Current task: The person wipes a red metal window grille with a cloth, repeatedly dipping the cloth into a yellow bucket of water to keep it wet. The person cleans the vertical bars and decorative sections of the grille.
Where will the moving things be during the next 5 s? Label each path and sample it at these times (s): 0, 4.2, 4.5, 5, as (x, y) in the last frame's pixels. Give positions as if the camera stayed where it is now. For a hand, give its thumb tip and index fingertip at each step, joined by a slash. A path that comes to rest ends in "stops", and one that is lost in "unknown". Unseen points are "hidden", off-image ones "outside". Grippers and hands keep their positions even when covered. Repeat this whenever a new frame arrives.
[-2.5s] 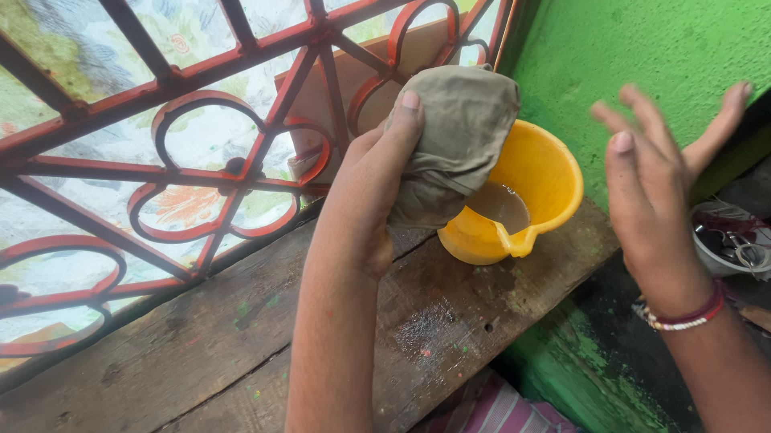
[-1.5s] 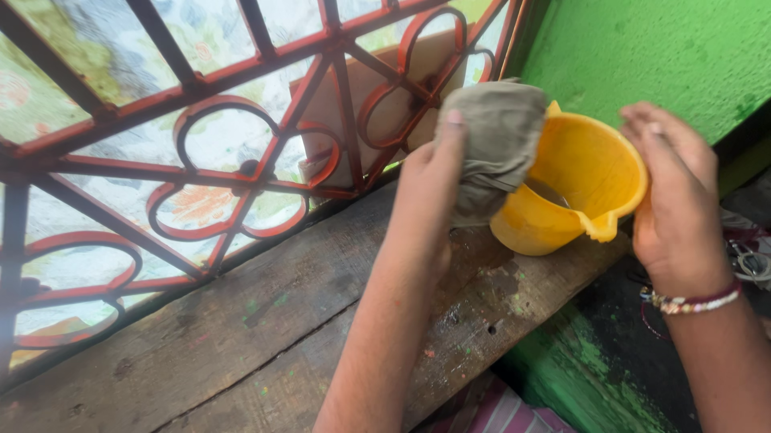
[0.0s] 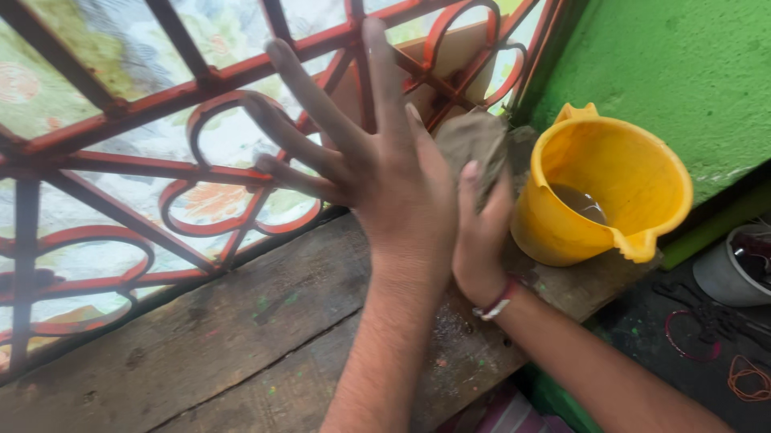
grey-green cloth: (470, 147) hidden outside outside
left hand: (392, 114)/(370, 24) outside outside outside
right hand: (471, 158)/(482, 129) outside outside outside

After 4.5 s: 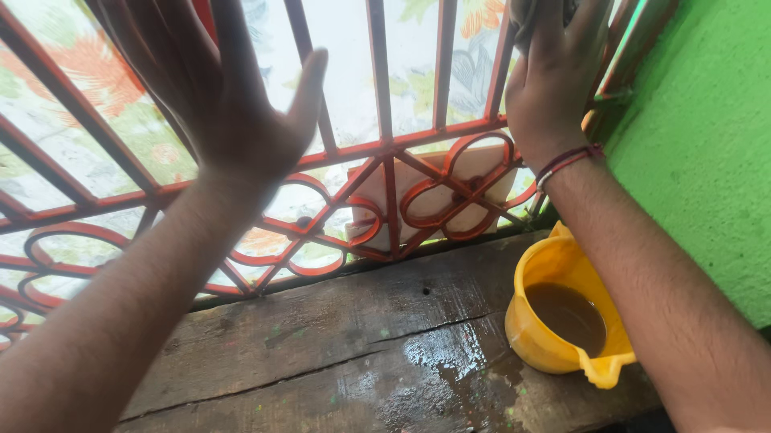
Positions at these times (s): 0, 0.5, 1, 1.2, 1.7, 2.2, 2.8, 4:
grey-green cloth: (530, 17) outside outside outside outside outside outside hidden
left hand: (278, 72)/outside (218, 20)/outside (204, 17)/outside (204, 11)/outside (213, 22)/outside (213, 15)/outside (214, 17)/outside (207, 24)/outside
right hand: (538, 55)/outside (540, 14)/outside (551, 1)/outside (575, 26)/outside outside outside (624, 14)/outside outside

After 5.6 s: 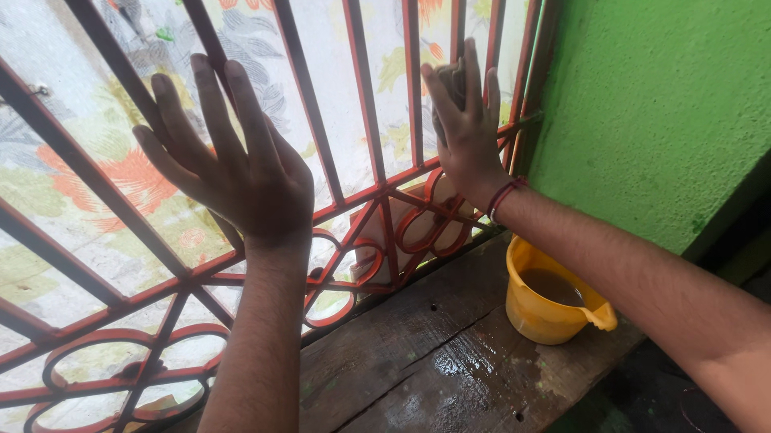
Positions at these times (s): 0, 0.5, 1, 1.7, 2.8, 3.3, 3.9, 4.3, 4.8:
grey-green cloth: (451, 90) (449, 84) (447, 78) hidden hidden (404, 108) (426, 99) (444, 91) (467, 79)
left hand: (242, 112)/(222, 65) (243, 112)/(226, 66) (242, 115)/(220, 60) (239, 112)/(225, 57) (233, 121)/(227, 64) (232, 118)/(222, 63) (227, 119)/(221, 64) (227, 120)/(219, 63) (234, 120)/(225, 60)

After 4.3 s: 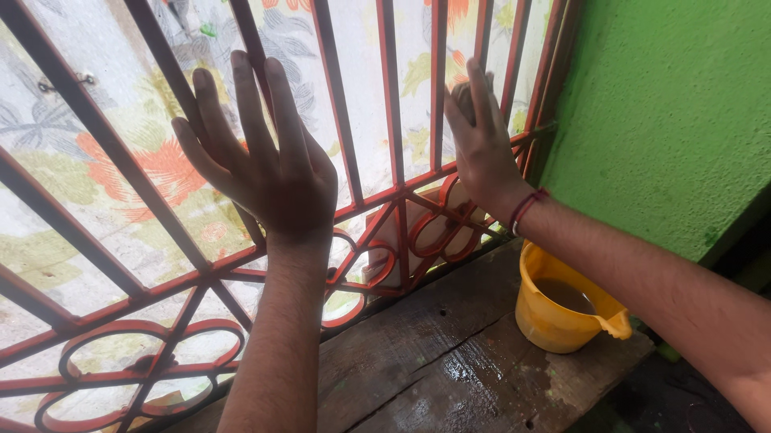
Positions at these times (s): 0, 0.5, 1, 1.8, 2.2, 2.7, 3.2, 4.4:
grey-green cloth: (466, 102) (489, 91) (510, 81) (562, 7) (551, 86) (536, 91) (542, 107) (419, 46)
right hand: (467, 123)/(442, 86) (523, 3)/(527, 12) (504, 104)/(486, 64) (550, 55)/(540, 1) (543, 111)/(521, 83) (523, 101)/(551, 54) (554, 106)/(582, 66) (416, 46)/outside

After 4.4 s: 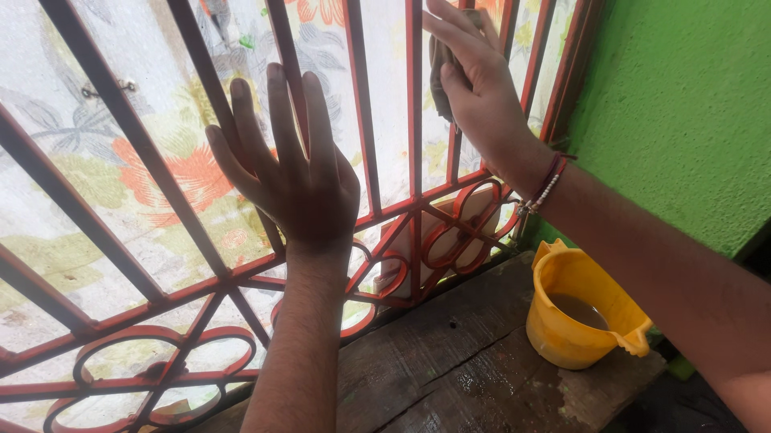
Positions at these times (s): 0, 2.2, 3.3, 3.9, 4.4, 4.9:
grey-green cloth: (451, 66) (448, 95) hidden (405, 160) (437, 82) hidden
left hand: (287, 136)/(299, 83) (290, 141)/(297, 81) (293, 119)/(257, 75) (284, 125)/(253, 77) (284, 126)/(256, 83) (284, 131)/(260, 84)
right hand: (447, 66)/(423, 21) (439, 112)/(453, 72) outside (410, 162)/(417, 109) (444, 74)/(445, 22) outside

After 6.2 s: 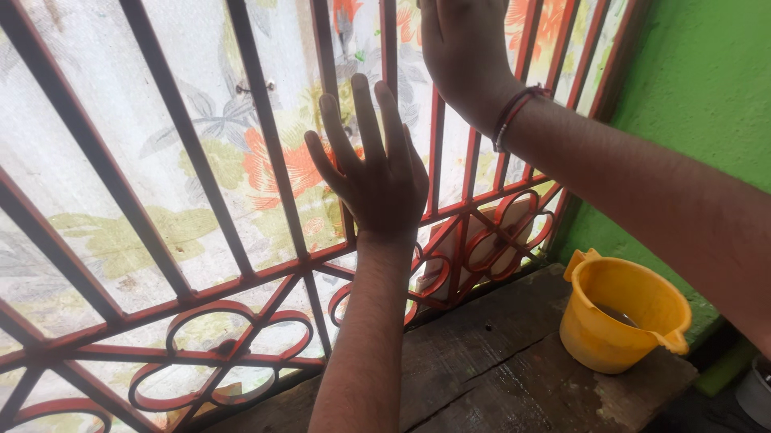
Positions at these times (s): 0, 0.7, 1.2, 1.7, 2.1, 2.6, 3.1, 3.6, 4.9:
grey-green cloth: hidden (436, 178) (438, 113) (440, 41) (446, 173) (441, 121) (436, 63) (433, 178) (485, 172)
left hand: (384, 126)/(376, 83) (378, 135)/(373, 92) (365, 146)/(372, 90) (367, 141)/(370, 92) (375, 135)/(372, 92) (358, 153)/(376, 89) (368, 145)/(375, 91) (396, 142)/(388, 88) (392, 167)/(410, 118)
right hand: outside/(428, 3) (435, 182)/(430, 144) unknown

